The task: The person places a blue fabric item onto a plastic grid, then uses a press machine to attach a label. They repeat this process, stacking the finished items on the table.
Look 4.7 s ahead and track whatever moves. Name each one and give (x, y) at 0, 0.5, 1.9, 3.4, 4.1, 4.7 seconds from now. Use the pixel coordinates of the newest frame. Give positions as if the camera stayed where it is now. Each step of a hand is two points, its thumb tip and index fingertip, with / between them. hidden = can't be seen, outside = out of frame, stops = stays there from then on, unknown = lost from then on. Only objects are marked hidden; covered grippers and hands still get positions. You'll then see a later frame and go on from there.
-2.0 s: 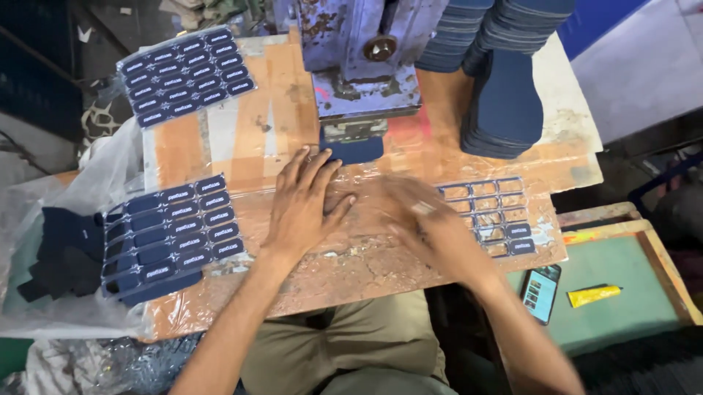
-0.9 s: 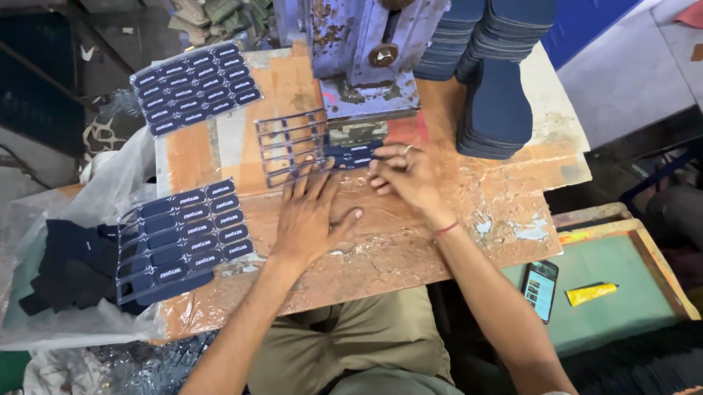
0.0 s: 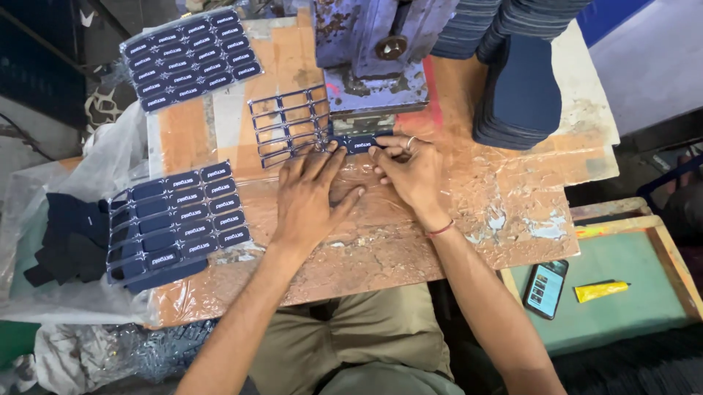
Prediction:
nearly empty plastic label grid: (308, 125) (312, 126) (312, 126) (200, 212) stops
half-used navy label sheet: (178, 222) (178, 222) (473, 261) (496, 211) (496, 211) (500, 235)
navy fabric piece: (161, 261) (161, 261) (320, 218) hidden hidden hidden
navy fabric piece: (358, 143) (362, 141) (362, 141) (228, 191) stops
navy fabric piece: (525, 86) (525, 86) (525, 86) (385, 197) (365, 137) (364, 136)
left hand: (360, 192)/(341, 150) (353, 199)/(340, 154) (374, 247)/(368, 216) (220, 258)/(199, 207) (364, 191)/(349, 151) (364, 194)/(345, 150)
right hand: (373, 151)/(378, 140) (383, 171)/(382, 154) (505, 263)/(499, 241) (412, 263)/(403, 235) (371, 187)/(374, 153) (544, 217)/(539, 204)

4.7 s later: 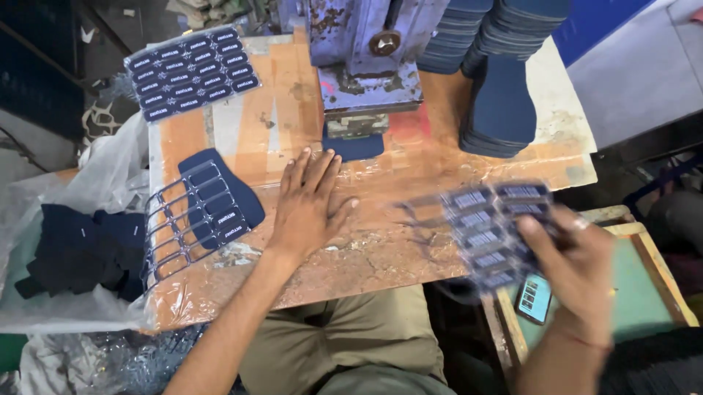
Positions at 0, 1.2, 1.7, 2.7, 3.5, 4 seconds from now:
nearly empty plastic label grid: (196, 219) (196, 219) (196, 219) (282, 266) (471, 217) (466, 218)
half-used navy label sheet: (483, 239) (344, 169) (346, 169) (347, 163) (347, 163) (335, 186)
navy fabric piece: (221, 197) (221, 197) (221, 197) (296, 227) (108, 211) hidden
navy fabric piece: (354, 145) (354, 144) (354, 144) (354, 144) (354, 144) (309, 111)
left hand: (353, 201)/(335, 158) (342, 191)/(336, 158) (342, 194)/(335, 160) (295, 225)/(288, 214) (209, 195)/(182, 165) (330, 160)/(291, 103)
right hand: (522, 221)/(518, 209) (391, 168)/(395, 136) (391, 170)/(394, 138) (313, 234)/(309, 221) (524, 195)/(525, 193) (516, 195)/(517, 190)

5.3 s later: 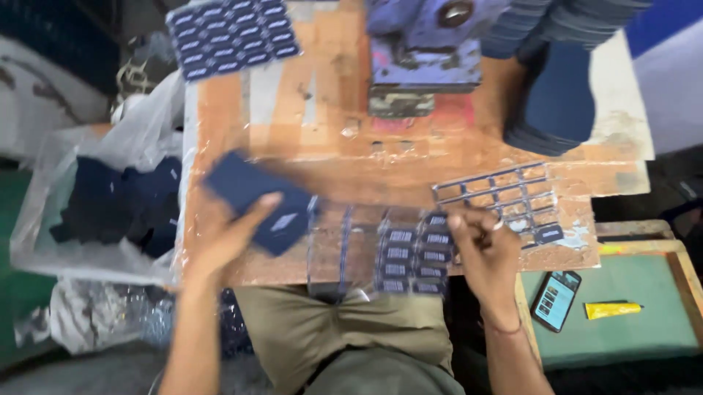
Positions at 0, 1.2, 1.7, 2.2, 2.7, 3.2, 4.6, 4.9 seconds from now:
nearly empty plastic label grid: (500, 208) (500, 208) (500, 208) (500, 208) (500, 208) (575, 240) (352, 103) (352, 103)
half-used navy label sheet: (379, 250) (388, 220) (241, 193) stops
navy fabric piece: (561, 93) (561, 93) (576, 93) (403, 125) (400, 131) stops
left hand: (274, 200)/(265, 185) (416, 254)/(409, 193) (288, 209)/(258, 168) (372, 183)/(355, 135) (392, 181)/(383, 141) (390, 181)/(381, 140) (398, 190)/(378, 134) (399, 190)/(378, 132)
right hand: (443, 223)/(440, 220) (555, 186)/(571, 178) (608, 139)/(623, 125) (407, 182)/(419, 135) (409, 173)/(407, 152) (627, 248)/(633, 240) (421, 160)/(424, 138) (411, 167)/(415, 135)

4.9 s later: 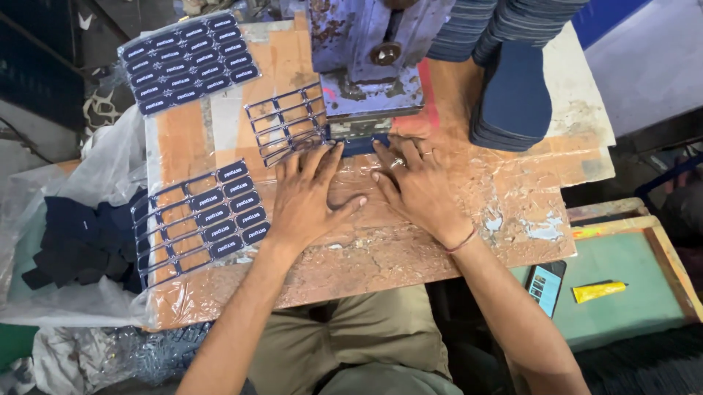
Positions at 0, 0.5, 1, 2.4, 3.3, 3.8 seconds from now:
nearly empty plastic label grid: (305, 118) (305, 118) (305, 118) (305, 118) (306, 114) (275, 186)
half-used navy label sheet: (201, 222) (201, 222) (201, 222) (315, 255) (493, 211) (493, 211)
navy fabric piece: (358, 144) (359, 145) (361, 140) (361, 140) (361, 140) (326, 180)
left hand: (365, 201)/(338, 145) (363, 200)/(336, 143) (360, 196)/(334, 146) (344, 298)/(350, 285) (323, 159)/(309, 114) (282, 228)/(299, 184)
right hand: (376, 177)/(376, 145) (376, 177)/(376, 143) (381, 182)/(381, 146) (395, 254)/(406, 221) (537, 234)/(568, 199) (462, 212)/(525, 117)

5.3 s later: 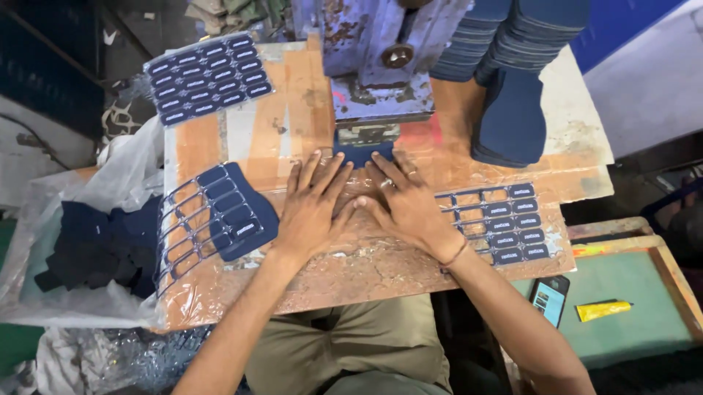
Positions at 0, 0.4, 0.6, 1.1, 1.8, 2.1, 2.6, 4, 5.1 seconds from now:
half-used navy label sheet: (489, 226) (546, 242) (497, 235) (351, 153) (349, 159) (350, 160) (356, 157) (356, 157) (225, 247)
navy fabric piece: (237, 212) (237, 212) (237, 212) (237, 212) (237, 212) (237, 212) (243, 209) (297, 232) hidden
navy fabric piece: (364, 153) (365, 152) (363, 152) (362, 149) (362, 153) (363, 152) (369, 155) (369, 155) (216, 199)
navy fabric piece: (514, 113) (514, 113) (514, 113) (514, 113) (514, 113) (514, 113) (514, 113) (514, 113) (424, 187)
left hand: (356, 202)/(347, 163) (357, 203)/(346, 164) (357, 206)/(345, 165) (356, 207)/(341, 163) (351, 195)/(343, 163) (351, 197)/(343, 164) (252, 193)/(236, 164) (331, 267)/(339, 239) (223, 235)/(179, 180)
right hand: (366, 204)/(375, 167) (587, 247)/(597, 244) (522, 228)/(520, 215) (401, 166)/(407, 134) (397, 176)/(407, 142) (397, 177)/(408, 143) (432, 229)/(435, 207) outside (444, 256)/(448, 228)

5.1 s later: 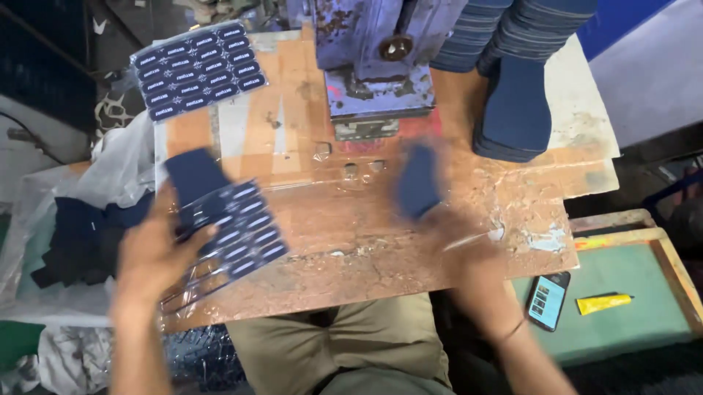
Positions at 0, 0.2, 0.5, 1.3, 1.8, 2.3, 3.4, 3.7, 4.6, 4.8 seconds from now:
half-used navy label sheet: (218, 244) (210, 243) (203, 245) stops
full navy label sheet: (199, 71) (199, 71) (199, 71) (190, 59) (433, 228) (428, 147) (409, 160) stops
navy fabric piece: (207, 195) (184, 205) stops
navy fabric piece: (418, 181) (371, 185) (364, 143) (358, 145) (358, 145) (358, 147) (358, 145) (357, 145) (357, 150) (357, 152)
left hand: (215, 232)/(169, 176) (240, 219)/(215, 187) (358, 195)/(347, 154) (204, 96)/(207, 93) (366, 223)/(354, 181) (349, 187)/(337, 148) (360, 197)/(342, 156) stops
right hand: (440, 250)/(442, 222) (374, 269)/(389, 214) (371, 196)/(379, 153) (412, 255)/(414, 234) (456, 238)/(453, 233) (445, 162)/(442, 165) (411, 175)/(418, 176) stops

